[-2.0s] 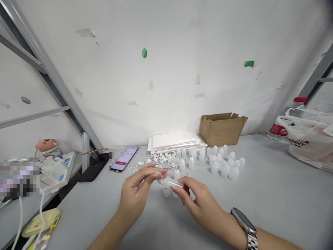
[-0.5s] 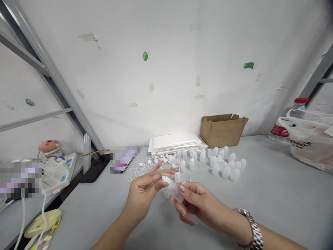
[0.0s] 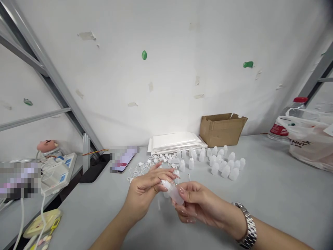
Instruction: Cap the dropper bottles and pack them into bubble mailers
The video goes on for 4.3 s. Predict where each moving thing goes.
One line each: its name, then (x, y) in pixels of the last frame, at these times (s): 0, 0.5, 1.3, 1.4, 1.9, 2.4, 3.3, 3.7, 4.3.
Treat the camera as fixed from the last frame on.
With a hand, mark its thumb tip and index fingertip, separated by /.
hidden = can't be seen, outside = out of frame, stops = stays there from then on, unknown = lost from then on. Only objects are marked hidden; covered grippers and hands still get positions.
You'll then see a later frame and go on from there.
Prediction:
translucent dropper bottle: (175, 192) (179, 168) (174, 179) (174, 179) (174, 180) (175, 181) (175, 182) (173, 183) hidden
left hand: (167, 181)/(174, 187) (154, 160)/(165, 163) (155, 164)/(163, 158) (156, 165)/(164, 158) (157, 165)/(164, 159) (160, 167)/(165, 157) (164, 172)/(174, 172) (167, 177)/(169, 174) (183, 173)/(186, 173)
right hand: (180, 190)/(180, 207) (184, 169)/(183, 178) (176, 182)/(177, 186) (176, 182)/(177, 186) (176, 182)/(178, 187) (178, 185)/(181, 192) (178, 187)/(181, 194) (173, 190)/(175, 191) (179, 179)/(176, 173)

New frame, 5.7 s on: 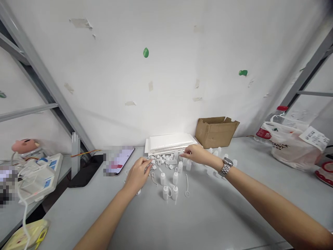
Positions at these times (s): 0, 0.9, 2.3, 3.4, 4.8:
translucent dropper bottle: hidden hidden (197, 163) (179, 187) (177, 176)
left hand: (151, 165)/(154, 161) (170, 164)/(171, 162) (154, 154)/(157, 153) (149, 152)/(149, 156) (168, 168)/(174, 162)
right hand: (180, 154)/(189, 161) (192, 158)/(190, 156) (198, 165)/(194, 166) (182, 191)/(177, 186) (178, 181)/(174, 176)

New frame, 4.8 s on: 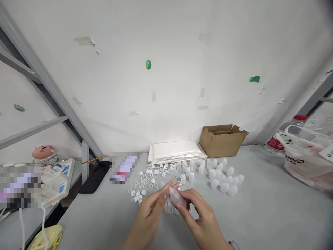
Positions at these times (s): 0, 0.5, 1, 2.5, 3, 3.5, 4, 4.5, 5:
translucent dropper bottle: (177, 198) (185, 194) (188, 192) (172, 208) (175, 211) (170, 210) (172, 212) (170, 212) (169, 210)
thin white tether strap: hidden (162, 223) (160, 218) hidden (181, 201) (176, 200) (178, 207) (175, 199) (169, 215)
left hand: (169, 190)/(175, 181) (157, 207)/(156, 201) (148, 219)/(148, 220) (162, 196)/(165, 196) (168, 197)/(173, 197) (162, 200)/(168, 197) (165, 198)/(175, 203) (164, 198)/(175, 202) (163, 199)/(169, 197)
right hand: (178, 203)/(174, 197) (186, 200)/(183, 196) (190, 199)/(186, 194) (172, 213)/(171, 212) (174, 219)/(172, 212) (171, 216)/(168, 209) (173, 212)/(175, 227) (168, 217)/(170, 217) (170, 214)/(166, 205)

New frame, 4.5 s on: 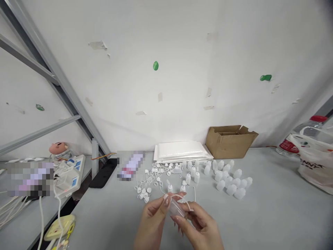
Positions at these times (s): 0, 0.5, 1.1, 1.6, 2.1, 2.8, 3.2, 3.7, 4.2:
translucent dropper bottle: (176, 209) (175, 207) (177, 206) (173, 207) (175, 208) (174, 208) (175, 211) (184, 200) (184, 201)
thin white tether strap: (181, 197) (175, 211) (175, 195) (155, 200) (160, 201) (151, 205) (157, 209) (181, 212) (180, 215)
left hand: (171, 195)/(181, 200) (169, 196)/(175, 195) (170, 193)/(180, 195) (169, 198)/(172, 202) (175, 202)/(179, 196) (170, 194)/(177, 203) (173, 201)/(180, 197) (140, 195)/(138, 187) (142, 193)/(144, 188)
right hand: (174, 215)/(175, 214) (176, 211)/(172, 203) (178, 209)/(174, 215) (176, 209)/(169, 216) (182, 209)/(175, 226) (173, 215)/(168, 212) (178, 209)/(177, 230) (187, 198)/(177, 205) (188, 199)/(178, 209)

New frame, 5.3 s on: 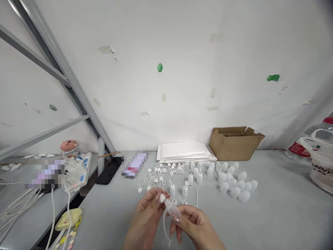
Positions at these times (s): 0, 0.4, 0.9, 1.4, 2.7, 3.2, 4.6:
translucent dropper bottle: (173, 210) (177, 213) (174, 208) (173, 210) (187, 200) (187, 203) (189, 204)
thin white tether strap: (164, 224) (163, 219) (177, 194) (159, 213) (175, 198) (170, 196) (172, 199)
white nozzle cap: (162, 199) (167, 201) (164, 201) (163, 201) (179, 190) (178, 195) (178, 197)
left hand: (160, 193)/(163, 194) (167, 199)/(165, 202) (164, 199)/(163, 199) (163, 199)/(162, 200) (167, 198)/(173, 191) (169, 201)/(169, 195) (171, 199)/(171, 193)
right hand: (174, 214)/(169, 220) (174, 216)/(172, 215) (177, 212)/(171, 208) (172, 217)/(173, 215) (191, 194)/(186, 215) (193, 195)/(189, 219) (194, 195)/(189, 218)

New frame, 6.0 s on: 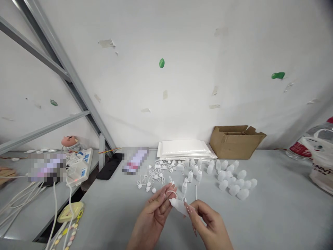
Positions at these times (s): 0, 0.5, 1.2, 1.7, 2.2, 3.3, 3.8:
translucent dropper bottle: (180, 206) (178, 204) (179, 203) (190, 210) (215, 209) (185, 203) (189, 204)
thin white tether strap: (170, 192) (171, 192) (170, 192) (192, 193) (218, 190) (171, 192) (173, 195)
white nozzle cap: (173, 202) (172, 200) (172, 197) (186, 200) (211, 195) (176, 196) (177, 200)
white bubble mailer: (185, 148) (185, 148) (185, 148) (185, 148) (183, 146) (150, 170) hidden
left hand: (165, 194)/(168, 185) (167, 192)/(170, 186) (166, 190)/(170, 191) (162, 176)/(161, 167) (178, 154)/(175, 143) (146, 183)/(147, 177) unknown
right hand: (187, 204)/(191, 223) (183, 204)/(184, 218) (186, 200)/(185, 215) (188, 217)/(188, 226) (213, 213)/(210, 221) (187, 210)/(184, 205) (190, 206)/(188, 205)

